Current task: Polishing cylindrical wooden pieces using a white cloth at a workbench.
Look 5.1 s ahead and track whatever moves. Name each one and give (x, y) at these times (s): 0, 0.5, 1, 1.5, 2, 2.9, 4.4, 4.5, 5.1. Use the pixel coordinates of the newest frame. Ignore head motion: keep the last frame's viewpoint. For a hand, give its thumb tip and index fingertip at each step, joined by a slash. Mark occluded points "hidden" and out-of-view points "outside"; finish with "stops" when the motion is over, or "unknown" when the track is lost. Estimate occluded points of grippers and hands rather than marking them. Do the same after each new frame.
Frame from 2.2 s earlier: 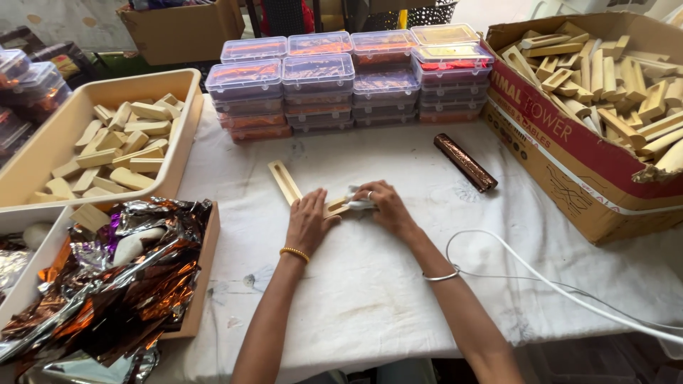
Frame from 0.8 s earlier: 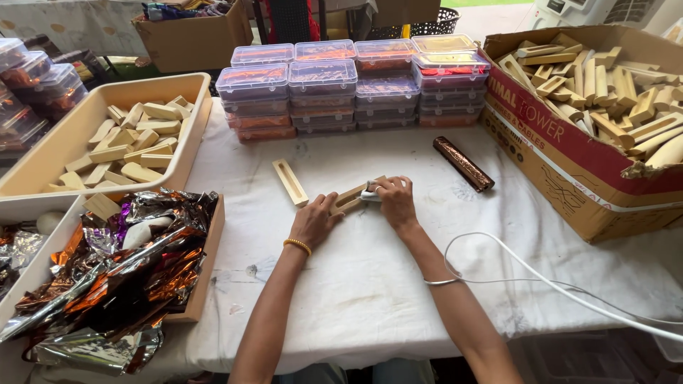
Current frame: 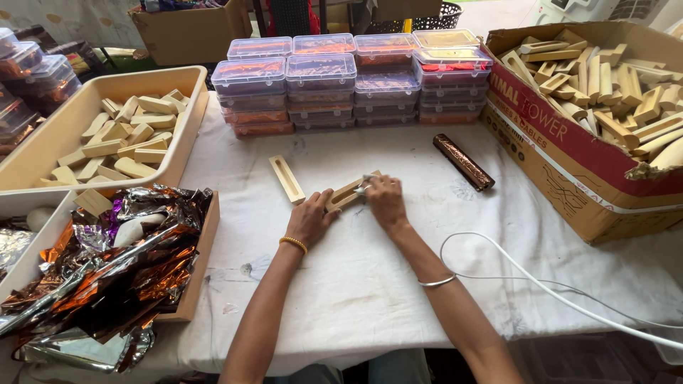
white cloth: (364, 186) (368, 185) (321, 204) (363, 182) (368, 179) (369, 180) (363, 183) (353, 189) (375, 187)
left hand: (340, 213)/(330, 191) (339, 214)/(329, 192) (329, 213)/(323, 204) (333, 210)/(328, 194) (336, 209)/(329, 195) (331, 201)/(332, 194) (333, 206)/(331, 188) (334, 209)/(332, 188) (326, 201)/(323, 191)
right hand: (369, 187)/(368, 181) (376, 191)/(372, 182) (339, 209)/(317, 194) (353, 194)/(364, 171) (357, 193)/(362, 170) (365, 187)/(370, 171) (366, 188)/(361, 176) (354, 190)/(350, 183) (374, 184)/(369, 178)

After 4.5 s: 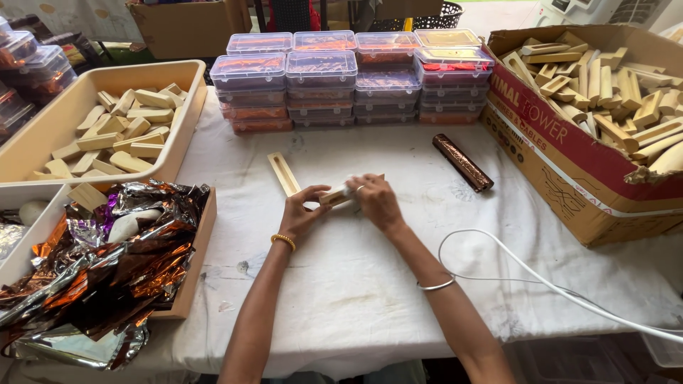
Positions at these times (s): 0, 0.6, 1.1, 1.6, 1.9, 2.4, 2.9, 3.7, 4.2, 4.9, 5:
white cloth: (351, 188) (373, 186) (374, 186) (331, 195) (367, 193) (361, 192) (327, 200) (344, 194) (327, 197) (325, 192) (335, 193)
left hand: (332, 207)/(329, 187) (324, 199)/(321, 189) (326, 200)/(324, 191) (321, 198)/(322, 188) (328, 205)/(325, 188) (326, 209)/(319, 180) (329, 212)/(321, 181) (323, 206)/(326, 193) stops
right hand: (352, 188)/(348, 182) (372, 183)/(368, 177) (373, 180)/(368, 177) (340, 196)/(328, 187) (369, 190)/(367, 182) (369, 192)/(357, 180) (345, 201)/(331, 189) (354, 191)/(342, 179) (341, 198)/(330, 187) (344, 198)/(326, 183) (345, 193)/(329, 182)

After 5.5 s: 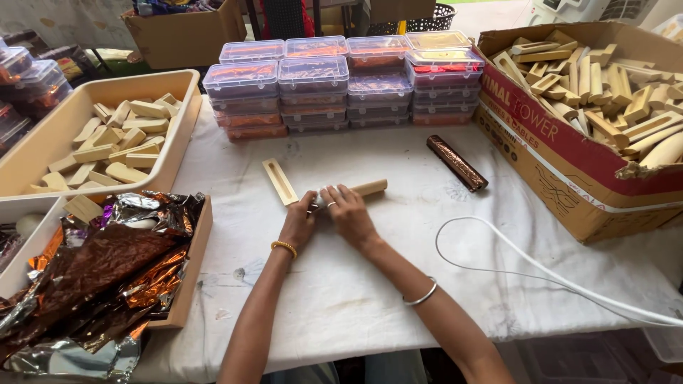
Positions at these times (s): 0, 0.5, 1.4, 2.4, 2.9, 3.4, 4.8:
white cloth: (321, 201) (372, 190) (339, 206) (369, 190) (353, 196) (326, 210) (433, 167)
left hand: (316, 210)/(318, 194) (319, 204)/(320, 191) (330, 214)/(325, 194) (328, 217)/(326, 194) (330, 217)/(327, 195) (327, 215)/(316, 182) (306, 207)/(294, 191)
right hand: (335, 203)/(322, 189) (378, 186)/(372, 178) (338, 203)/(336, 199) (372, 192)/(372, 191) (350, 194)/(346, 190) (334, 207)/(327, 198) (369, 208)/(369, 195)

